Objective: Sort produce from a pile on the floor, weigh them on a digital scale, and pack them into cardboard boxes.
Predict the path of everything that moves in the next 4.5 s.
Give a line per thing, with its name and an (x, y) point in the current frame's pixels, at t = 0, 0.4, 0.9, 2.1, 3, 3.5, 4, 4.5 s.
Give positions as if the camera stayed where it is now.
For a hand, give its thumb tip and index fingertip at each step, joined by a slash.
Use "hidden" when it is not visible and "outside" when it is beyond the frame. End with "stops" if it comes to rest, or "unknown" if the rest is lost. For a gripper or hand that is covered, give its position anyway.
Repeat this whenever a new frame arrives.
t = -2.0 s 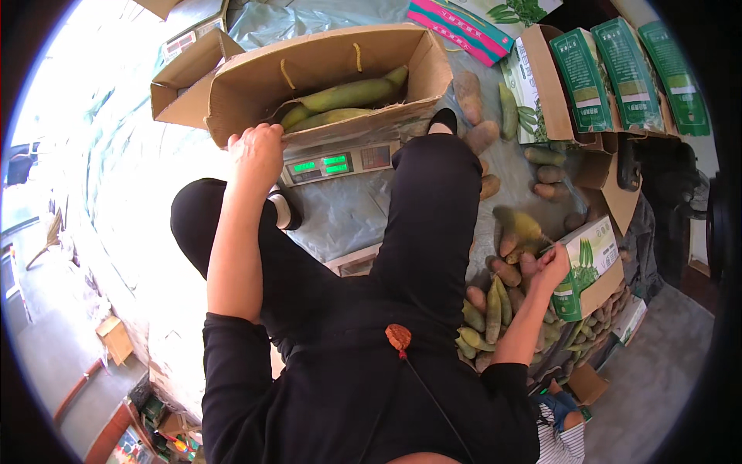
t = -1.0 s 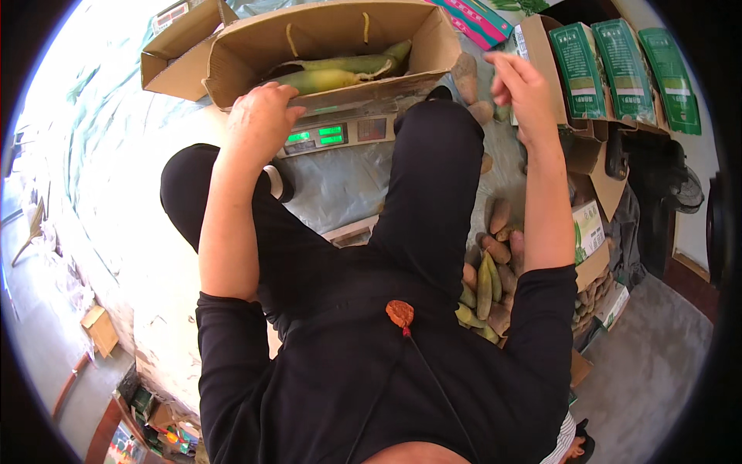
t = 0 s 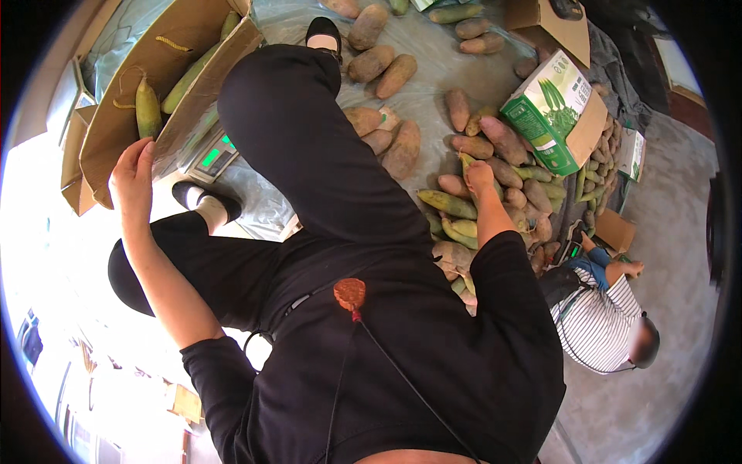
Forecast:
long pale green radish: (468, 169) (454, 171) (460, 168) (164, 31) (184, 84) (192, 81) stops
right hand: (467, 166)/(467, 163) (446, 154)/(449, 154) (462, 148)/(459, 159) unknown

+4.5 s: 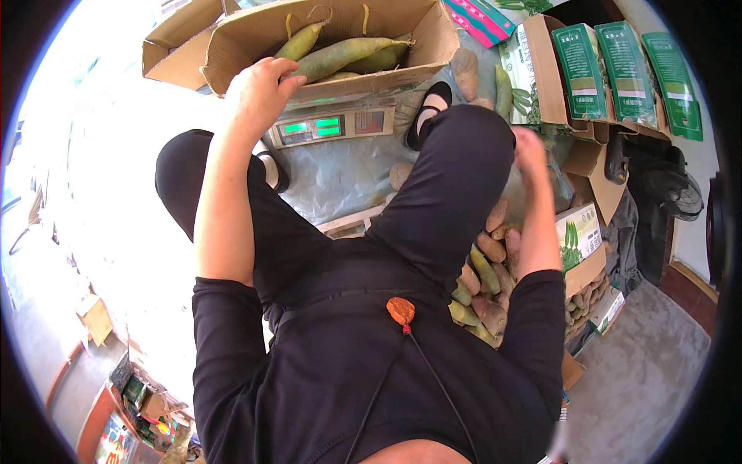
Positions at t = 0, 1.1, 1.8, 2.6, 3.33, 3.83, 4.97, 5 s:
open cardboard box with yellow handles: (330, 49) (323, 48) (325, 49) (194, 123) (213, 245) (192, 261) stops
scrap of clear plastic film: hidden hidden hidden hidden hidden (270, 95) (316, 70) (311, 67)
left hand: (300, 79)/(293, 69) (184, 55)/(174, 72) (228, 58)/(216, 72) (147, 197)/(150, 201) (182, 312)/(188, 320) (155, 236)/(144, 235) (233, 232)/(223, 217) (236, 235)/(224, 221)
right hand: (512, 131)/(509, 130) (439, 32)/(462, 42) (436, 28)/(449, 32) (241, 39)/(265, 31) (169, 162)/(179, 154) (352, 61)/(359, 63) (342, 89)/(343, 78) (339, 89)/(339, 78)

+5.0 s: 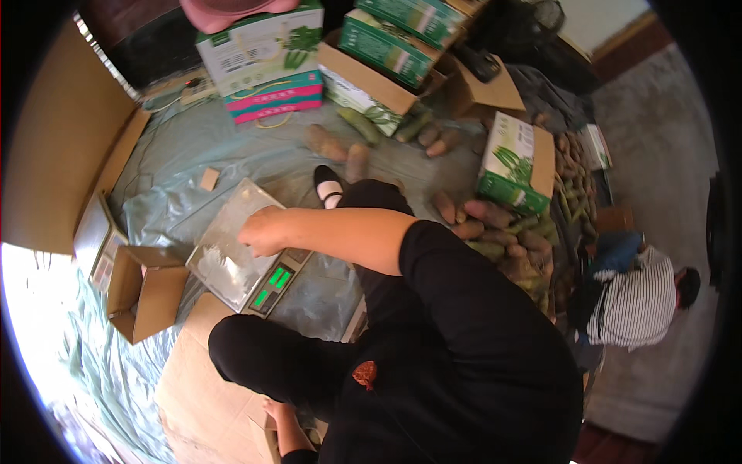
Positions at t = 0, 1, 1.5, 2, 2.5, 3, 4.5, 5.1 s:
green and white cardboard box with yellow handles: (517, 164) (517, 164) (517, 164) (512, 169) (496, 162) (480, 171) (219, 219) (225, 224)
scrap of clear plastic film: (232, 248) (204, 191) (475, 126) hidden hidden hidden hidden hidden
left hand: (293, 392)/(276, 389) (176, 343)/(171, 335) (199, 294)/(192, 284) (193, 293)/(188, 286) (192, 302)/(186, 296) (200, 298)/(190, 293) (202, 308)/(193, 301) (202, 305)/(194, 297)
right hand: (260, 255)/(254, 245) (236, 195)/(226, 184) (485, 135)/(487, 129) (541, 190)/(555, 191) (498, 183)/(497, 184) (514, 170)/(508, 167) (285, 222)/(276, 218) (294, 177)/(280, 168)

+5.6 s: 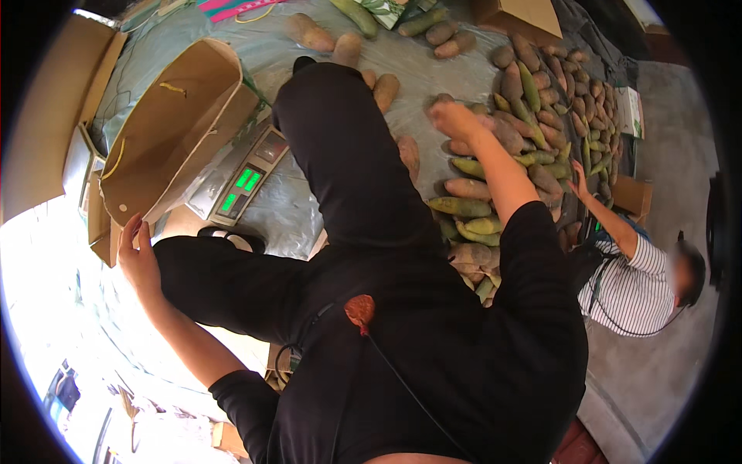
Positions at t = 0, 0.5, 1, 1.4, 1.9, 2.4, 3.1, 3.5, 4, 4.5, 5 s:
green and white cardboard box with yellow handles: (180, 133) (180, 133) (175, 136) (172, 145) (173, 148) (174, 159) (177, 154) (190, 143) (188, 148) (185, 143) (177, 146)
olive green radish: (459, 206) (459, 206) (459, 206) (446, 193) (426, 58) (137, 106) (206, 147) stops
plump light green radish: (485, 225) (485, 225) (485, 225) (485, 225) (485, 225) (485, 225) (485, 225) (485, 225) (472, 206) (467, 213) (456, 115)
left hand: (142, 223)/(138, 215) (147, 224)/(133, 204) (185, 196)/(180, 190) (193, 198)/(186, 192) (196, 199)/(190, 194) (191, 199)/(191, 196) (184, 204)/(186, 195) (192, 198)/(188, 189) (186, 205)/(180, 200) (193, 203)/(188, 199) (198, 200)/(192, 191)
right hand: (437, 121)/(434, 115) (450, 199)/(449, 192) (450, 202)/(450, 196) (460, 207)/(461, 186) (435, 84)/(441, 56) (179, 100)/(153, 76) (224, 73)/(213, 57) (454, 112)/(454, 101) (476, 215)/(479, 203) (477, 216)/(476, 206) (456, 123)/(458, 107)

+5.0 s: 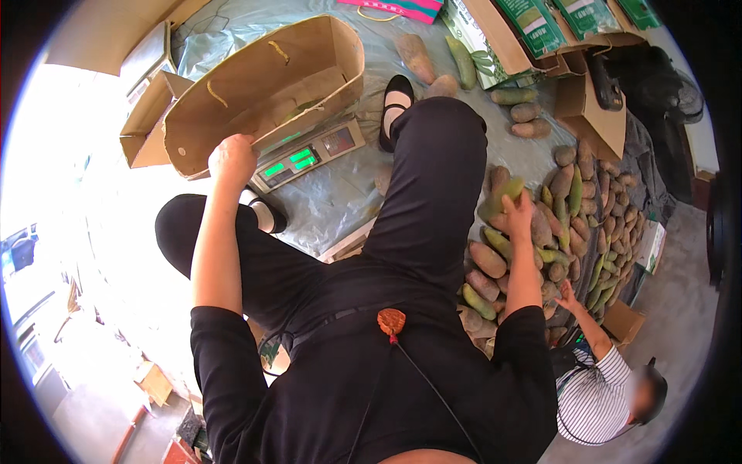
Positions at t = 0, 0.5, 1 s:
plump light green radish: (510, 191) (376, 14) (293, 108)
right hand: (505, 198)/(513, 184) (399, 21)/outside (285, 81)/(287, 53)

